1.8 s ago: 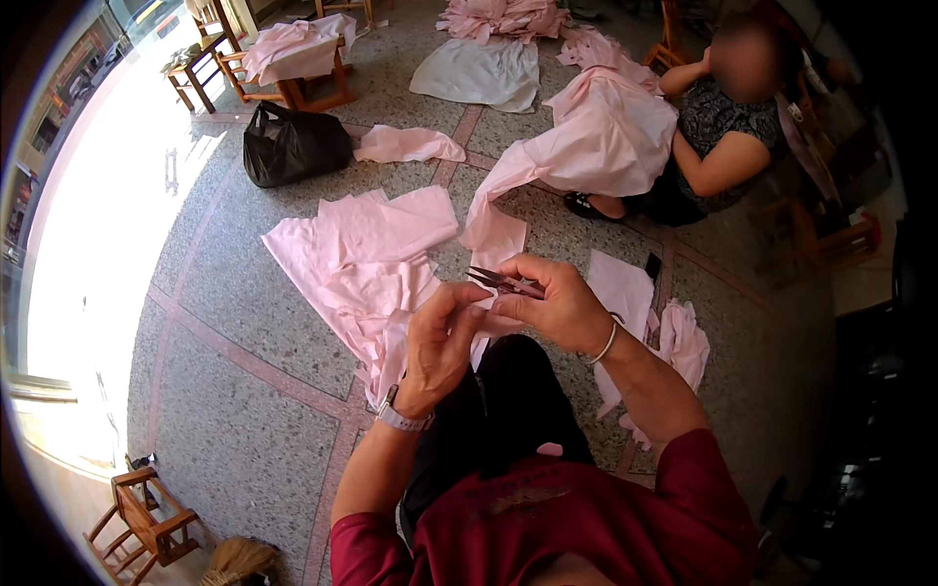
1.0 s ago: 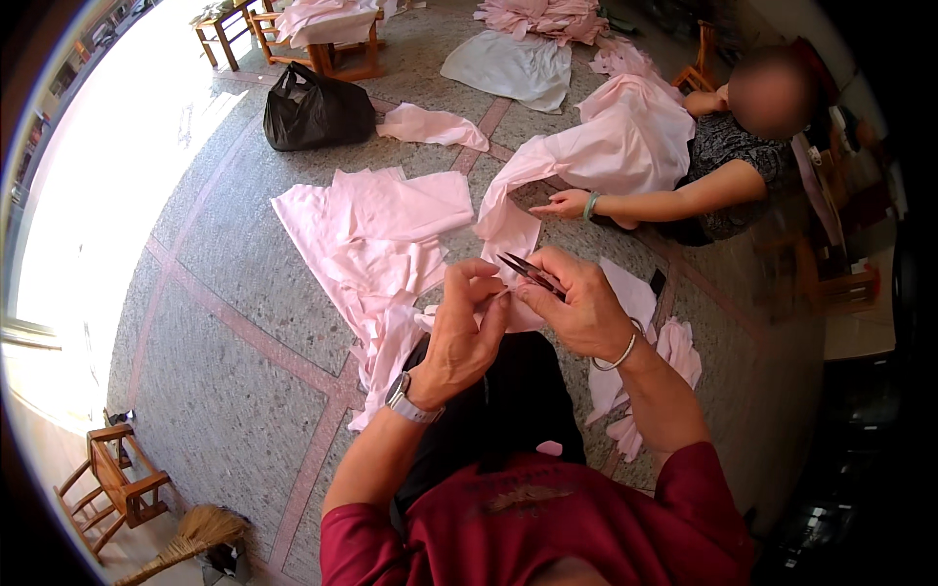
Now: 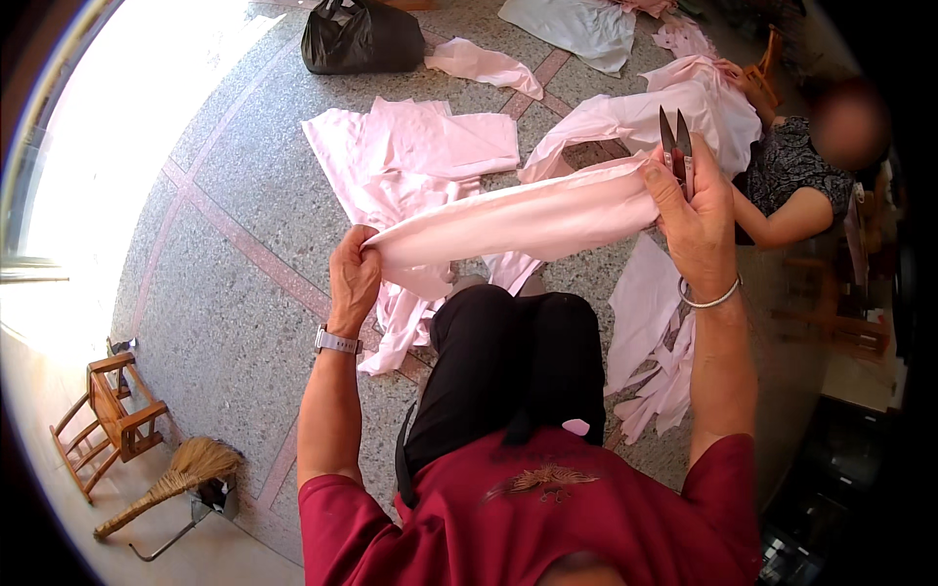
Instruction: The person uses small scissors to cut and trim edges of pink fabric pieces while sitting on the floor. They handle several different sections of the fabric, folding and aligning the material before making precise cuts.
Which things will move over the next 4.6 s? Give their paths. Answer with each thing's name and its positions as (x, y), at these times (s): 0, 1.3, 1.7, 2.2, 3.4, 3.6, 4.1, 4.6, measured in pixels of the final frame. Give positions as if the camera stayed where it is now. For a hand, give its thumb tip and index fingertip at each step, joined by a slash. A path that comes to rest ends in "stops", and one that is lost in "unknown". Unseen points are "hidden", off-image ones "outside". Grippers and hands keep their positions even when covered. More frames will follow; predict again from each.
small scissors with cord: (677, 151) (529, 254) (484, 273) (532, 266) (615, 287) (615, 281) (611, 278) (606, 280)
small pink fabric piece: (513, 220) (313, 313) (346, 302) stops
narrow pink fabric strip: hidden (475, 275) (455, 267) (336, 258) (324, 263) stops
large seamed pink fabric panel: (513, 270) (513, 270) (513, 270) (513, 270) (513, 270) (553, 180) (528, 195) (528, 182)
left hand: (366, 253)/(376, 247) (311, 329)/(306, 329) (428, 276)/(443, 300) (327, 270)/(328, 263) (477, 268)/(469, 277) (477, 259)/(470, 266) (418, 266)/(415, 268) (415, 259)/(412, 265)
right hand: (646, 161)/(653, 170) (523, 267)/(530, 270) (482, 284)/(482, 278) (527, 273)/(524, 269) (602, 287)/(598, 284) (605, 279)/(600, 280) (597, 277)/(594, 275) (593, 279)/(590, 277)

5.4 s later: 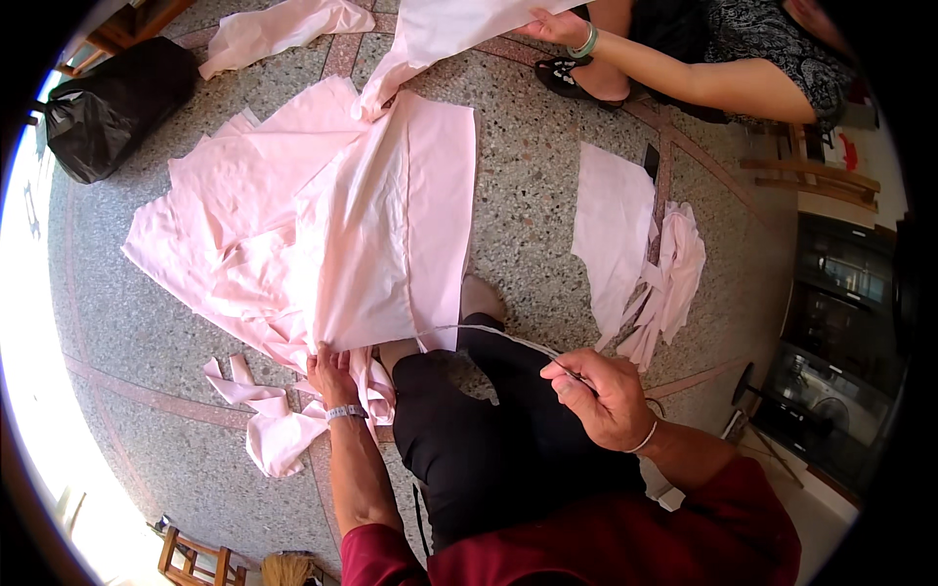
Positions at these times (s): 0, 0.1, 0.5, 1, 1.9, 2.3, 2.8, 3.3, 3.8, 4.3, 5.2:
small scissors with cord: (577, 377) (577, 379) (575, 386) (575, 384) (571, 379) (558, 375) (578, 442) (603, 499) (613, 479) (511, 535) (340, 421)
pink tailor's chalk: hidden hidden hidden hidden hidden hidden hidden (599, 506) (593, 499) (564, 422) (507, 286)
left hand: (321, 344)/(320, 344) (320, 348)/(319, 348) (321, 346)/(318, 347) (319, 346)/(317, 349) (317, 344)/(315, 344) (318, 348)/(318, 345) (325, 391)/(327, 383) (408, 486)/(407, 479) (456, 524)/(456, 513) (504, 550)/(506, 514) (299, 361)/(319, 360)
right hand: (558, 383)/(555, 371) (556, 385)/(554, 372) (553, 392)/(553, 380) (553, 389)/(553, 377) (553, 388)/(552, 378) (543, 385)/(542, 377) (579, 451)/(575, 441) (603, 505)/(608, 493) (601, 502)/(604, 482) (497, 552)/(483, 531) (512, 282)/(507, 279)

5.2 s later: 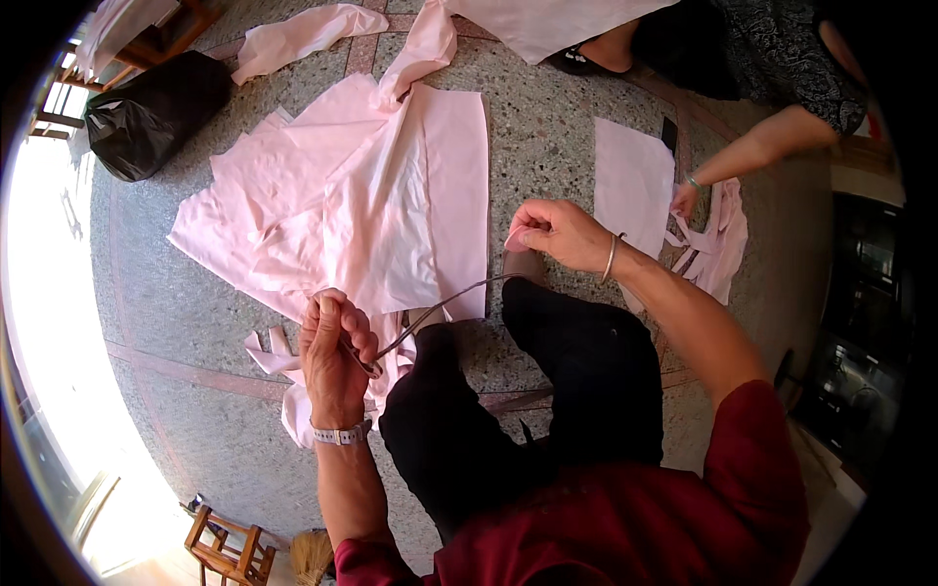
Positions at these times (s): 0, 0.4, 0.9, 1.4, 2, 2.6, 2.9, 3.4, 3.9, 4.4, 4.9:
small scissors with cord: (356, 356) (393, 287) (375, 285) (385, 257) (361, 248) (311, 228) (365, 253) hidden hidden hidden hidden
large seamed pink fabric panel: (413, 205) (413, 205) (426, 205) (473, 202) (460, 206) (461, 129) (447, 149) (462, 175) stops
pink tailor's chalk: (516, 242) (497, 166) (497, 148) (575, 182) (497, 128) (556, 89) (557, 134) (503, 175) (528, 201) (550, 225) (559, 248)
left hand: (323, 300)/(340, 300) (409, 276)/(410, 281) (416, 267)/(415, 270) (412, 261)/(410, 260) (353, 221)/(342, 214) (372, 250)/(376, 236) (414, 271)/(423, 263) (438, 254)/(452, 239) (425, 230)/(438, 197) (418, 242)/(432, 207) (378, 220)/(377, 207)
right hand: (520, 237)/(517, 236) (498, 168)/(501, 169) (498, 152)/(502, 152) (577, 182)/(581, 182) (499, 134)/(504, 131) (558, 95)/(561, 93) (563, 139)/(566, 138) (504, 183)/(510, 179) (475, 205)/(474, 200) (552, 231)/(556, 228) (567, 257)/(567, 247)

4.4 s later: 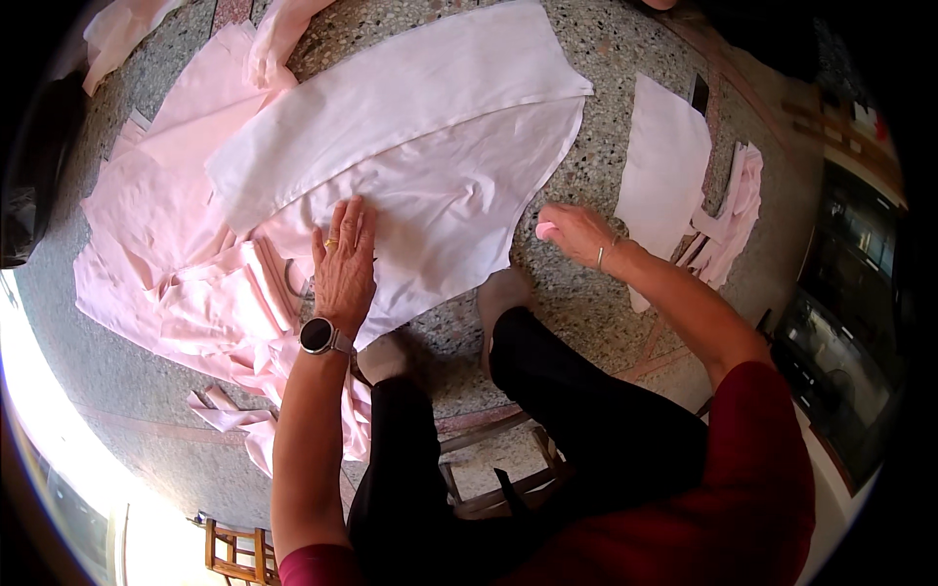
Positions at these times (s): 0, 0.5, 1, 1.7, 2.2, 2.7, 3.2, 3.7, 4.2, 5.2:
small pink fabric piece: (259, 445) (259, 445) (259, 445) (259, 445) (259, 445) (259, 445) (259, 445) (259, 445) (259, 445) (245, 497)
large seamed pink fabric panel: (410, 168) (419, 167) (419, 157) (411, 167) (458, 226) outside outside (498, 570) (479, 566) (479, 566)
pink tailor's chalk: (545, 230) (552, 250) stops
left hand: (355, 262)/(369, 210) (292, 244)/(288, 225) (284, 209)/(282, 197) (303, 206)/(292, 189) (306, 225)/(309, 211) outside outside (382, 540)/(380, 522) (352, 484)/(351, 482) (224, 522)/(223, 513)
right hand: (546, 230)/(551, 224) (560, 254)/(560, 242) (529, 111)/(524, 90) (544, 98)/(548, 93) (636, 187)/(631, 159) (769, 472)/(765, 447) outside (645, 487)/(650, 470) outside (520, 541)/(500, 539)

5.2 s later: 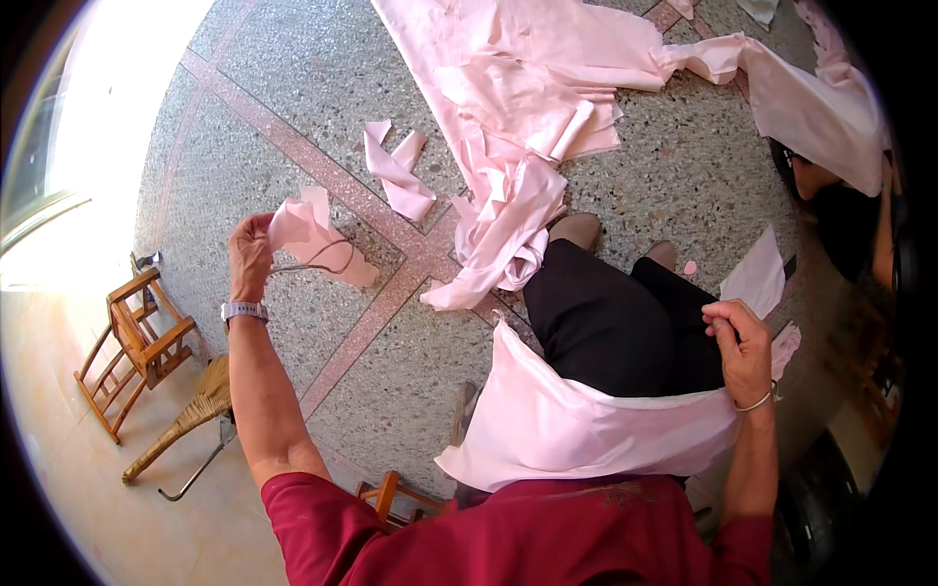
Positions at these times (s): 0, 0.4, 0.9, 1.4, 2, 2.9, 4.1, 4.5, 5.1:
small scissors with cord: hidden hidden hidden hidden hidden hidden (736, 440) (753, 394) (728, 402)
small pink fabric piece: (315, 234) (275, 169) (361, 222) (315, 249) (340, 247) (385, 256) stops
large seamed pink fabric panel: (586, 425) (586, 425) (586, 425) (586, 425) (586, 425) (586, 425) (586, 425) (632, 380) (599, 401)
left hand: (264, 229)/(275, 221) (243, 250)/(267, 212) (374, 320)/(374, 306) (276, 291)/(290, 234) (370, 348)/(352, 308) (345, 386)/(342, 388) (746, 446)/(759, 387) (730, 375)/(724, 358) (708, 379)/(702, 386)
right hand: (719, 318)/(710, 311) (715, 316)/(705, 310) (717, 318)/(708, 310) (712, 307)/(701, 300) (714, 307)/(704, 301) (711, 311)/(701, 302) (732, 458)/(722, 438) (754, 400)/(744, 393) (727, 420)/(708, 418)

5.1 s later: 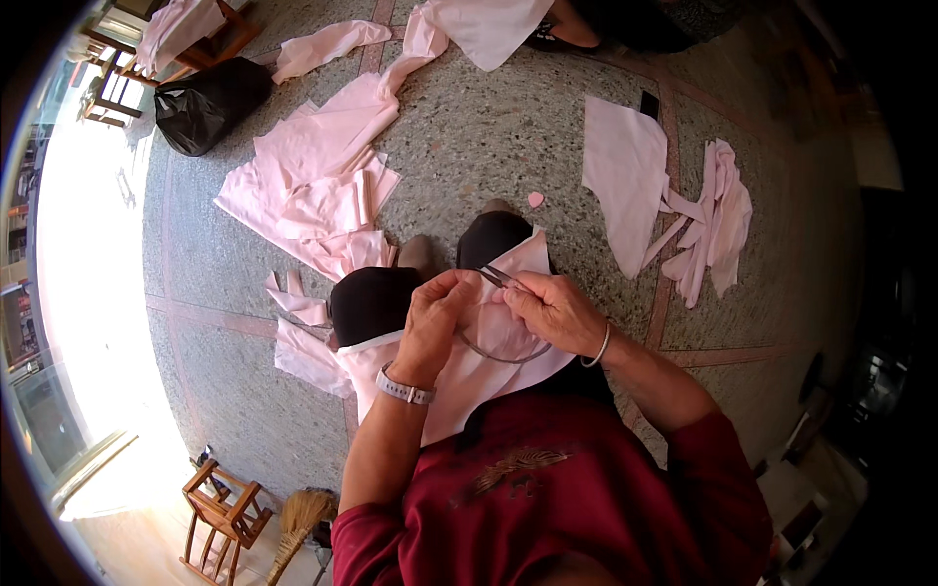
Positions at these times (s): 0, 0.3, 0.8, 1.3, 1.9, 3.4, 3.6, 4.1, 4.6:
small scissors with cord: (501, 278) (504, 291) (505, 289) (503, 289) (498, 276) (571, 256) (574, 259) (570, 254) (555, 252)
large seamed pink fabric panel: (469, 359) (477, 360) (481, 360) (481, 361) (480, 357) (505, 313) (506, 313) (507, 316) (487, 339)
left hand: (473, 278)/(483, 287) (470, 282)/(480, 289) (472, 278)/(482, 286) (472, 280)/(482, 287) (467, 280)/(476, 287) (527, 239)/(539, 240) (535, 241)/(546, 241) (534, 241)/(546, 242) (528, 239)/(537, 244)
right hand: (508, 293)/(505, 306) (513, 301)/(521, 314) (517, 301)/(523, 316) (513, 298)/(518, 312) (504, 291)/(518, 298) (582, 270)/(570, 285) (585, 270)/(569, 281) (582, 271)/(572, 287) (566, 266)/(567, 276)

